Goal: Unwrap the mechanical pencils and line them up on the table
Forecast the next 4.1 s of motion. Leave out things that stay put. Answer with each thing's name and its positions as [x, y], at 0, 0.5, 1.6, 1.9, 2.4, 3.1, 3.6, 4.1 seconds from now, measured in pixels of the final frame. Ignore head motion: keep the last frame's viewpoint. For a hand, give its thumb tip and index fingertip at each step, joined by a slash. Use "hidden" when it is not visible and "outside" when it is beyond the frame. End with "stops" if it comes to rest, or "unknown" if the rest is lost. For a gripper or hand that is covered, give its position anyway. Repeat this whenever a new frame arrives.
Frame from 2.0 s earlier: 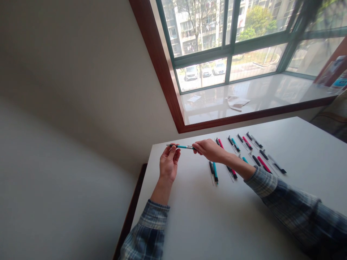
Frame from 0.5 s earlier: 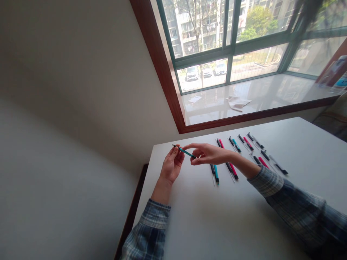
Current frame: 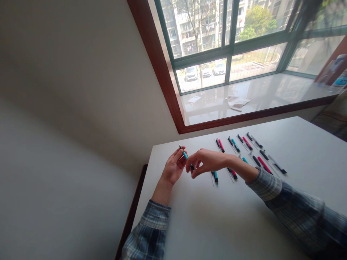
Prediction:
assembled teal and black pencil: [186, 157] [186, 154] [175, 153] [173, 155] [173, 155] [170, 157] stops
left hand: [182, 149]/[184, 148] [186, 150]/[189, 149] [174, 155]/[176, 152] [173, 153]/[175, 153] [173, 159]/[175, 156] [171, 160]/[172, 159] stops
right hand: [193, 178]/[188, 174] [192, 175]/[189, 171] [208, 147]/[205, 146] [207, 148]/[205, 147] [207, 149]/[205, 149] [211, 143]/[210, 144] [213, 140]/[213, 141] [209, 146]/[209, 147]

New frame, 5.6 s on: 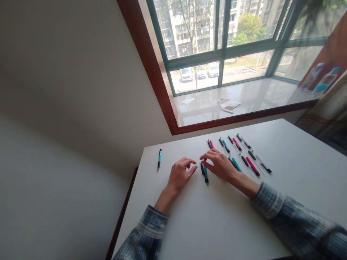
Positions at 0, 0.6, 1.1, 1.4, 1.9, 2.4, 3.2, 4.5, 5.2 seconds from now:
black pencil top with clip: [202, 170] [202, 170] [203, 168] [203, 168] [203, 168] [196, 163] stops
left hand: [196, 166]/[197, 165] [199, 169]/[198, 166] [204, 173]/[204, 164] [205, 173]/[204, 164] [205, 175]/[205, 167] [197, 165]/[202, 159] [196, 165]/[201, 162] stops

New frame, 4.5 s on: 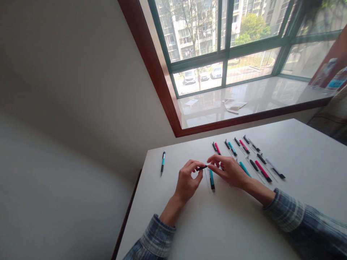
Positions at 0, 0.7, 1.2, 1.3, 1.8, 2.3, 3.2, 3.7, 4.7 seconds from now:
teal pencil barrel with black grip: [212, 181] [212, 181] [212, 181] [212, 181] [212, 181] [212, 181] [212, 181] [208, 178] [199, 160]
black pencil top with clip: [202, 168] [202, 168] [201, 168] [201, 168] [203, 168] [205, 166] [191, 168] stops
left hand: [202, 171]/[207, 167] [203, 170]/[206, 166] [205, 169]/[206, 168] [205, 169]/[206, 168] [205, 169]/[206, 168] [204, 166]/[206, 167] [190, 162]/[192, 164] [196, 166]/[199, 168] [201, 165]/[200, 169]
right hand: [209, 166]/[209, 166] [208, 166]/[208, 168] [208, 166]/[210, 169] [208, 166]/[210, 169] [209, 165]/[215, 173] [209, 164]/[211, 170] [210, 171]/[208, 172] [209, 175]/[207, 177] [212, 168]/[204, 168]

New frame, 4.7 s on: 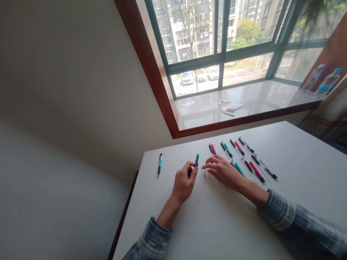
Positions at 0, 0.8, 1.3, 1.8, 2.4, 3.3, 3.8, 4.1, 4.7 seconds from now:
teal pencil barrel with black grip: [196, 162] [200, 164] [205, 170] [205, 170] [205, 167] [209, 167] [213, 180] stops
black pencil top with clip: [190, 171] [191, 174] [194, 177] [194, 176] [194, 175] [193, 175] [196, 177] [197, 178] [194, 174]
left hand: [198, 167]/[197, 171] [200, 170]/[200, 172] [204, 175]/[205, 175] [204, 174]/[205, 174] [205, 173]/[205, 173] [209, 178]/[206, 170] [199, 176]/[207, 174] [203, 178]/[208, 175] [200, 172]/[204, 171]
right hand: [209, 170]/[201, 170] [209, 163]/[207, 165] [210, 160]/[209, 159] [210, 163]/[206, 161] [208, 164]/[205, 160] [211, 160]/[208, 157] [209, 169]/[209, 168] [208, 171]/[209, 172] [208, 177]/[207, 171]

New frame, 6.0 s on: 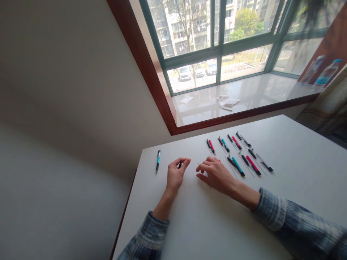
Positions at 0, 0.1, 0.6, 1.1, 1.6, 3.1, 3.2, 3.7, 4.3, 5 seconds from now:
black pencil top with clip: [179, 165] [178, 164] [173, 161] hidden hidden hidden hidden [174, 163] [178, 166] [194, 166]
thin white refill: [198, 171] [198, 171] [195, 170] [190, 175] [191, 175] [191, 163] [191, 163] [192, 163] [194, 164] [206, 154]
left hand: [191, 158]/[191, 162] [189, 157]/[189, 161] [182, 153]/[183, 155] [178, 152]/[179, 154] [179, 152]/[180, 154] [183, 156]/[184, 155] [183, 157]/[184, 156] [186, 157]/[187, 156] [191, 159]/[191, 157] [199, 168]/[201, 164]
right hand: [198, 175]/[198, 173] [197, 177]/[196, 175] [196, 177]/[193, 175] [198, 176]/[192, 177] [198, 175]/[199, 179] [199, 169]/[196, 169] [199, 169]/[196, 169] [199, 169]/[196, 168] [198, 169]/[197, 169] [204, 158]/[206, 159]

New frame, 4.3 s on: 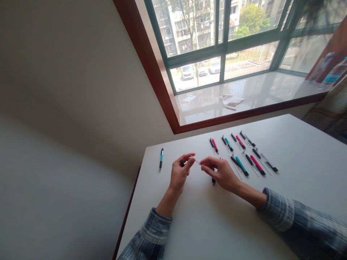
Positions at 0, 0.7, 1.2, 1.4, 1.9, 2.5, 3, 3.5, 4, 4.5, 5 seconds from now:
teal pencil barrel with black grip: [213, 179] [213, 179] [213, 179] [213, 179] [214, 174] [207, 163] [208, 163] [208, 164] [209, 164] [207, 164] [210, 164]
black pencil top with clip: [182, 164] [198, 164] [198, 166] [194, 168] [193, 168] [193, 169] [193, 169] [195, 170] [197, 172] [196, 171] [197, 167]
thin white refill: [198, 162] [210, 153] [211, 153] [212, 152] [211, 152] [223, 140] [220, 143] [213, 149] [212, 149] [210, 150] [209, 148]
left hand: [195, 158]/[195, 156] [203, 166]/[205, 163] [202, 166]/[203, 165] [199, 167]/[200, 170] [216, 178]/[210, 177] [204, 164]/[204, 167] [205, 164]/[204, 167] [206, 165]/[206, 166] [209, 168]/[208, 169] [207, 167]/[207, 168] [195, 165]/[198, 165]
right hand: [202, 167]/[200, 168] [208, 157]/[210, 158] [208, 157]/[210, 158] [209, 156]/[210, 158] [210, 157]/[210, 158] [219, 145]/[221, 145] [217, 148]/[217, 148] [209, 158]/[209, 152] [211, 154]/[209, 155] [209, 158]/[207, 155] [208, 158]/[206, 156]

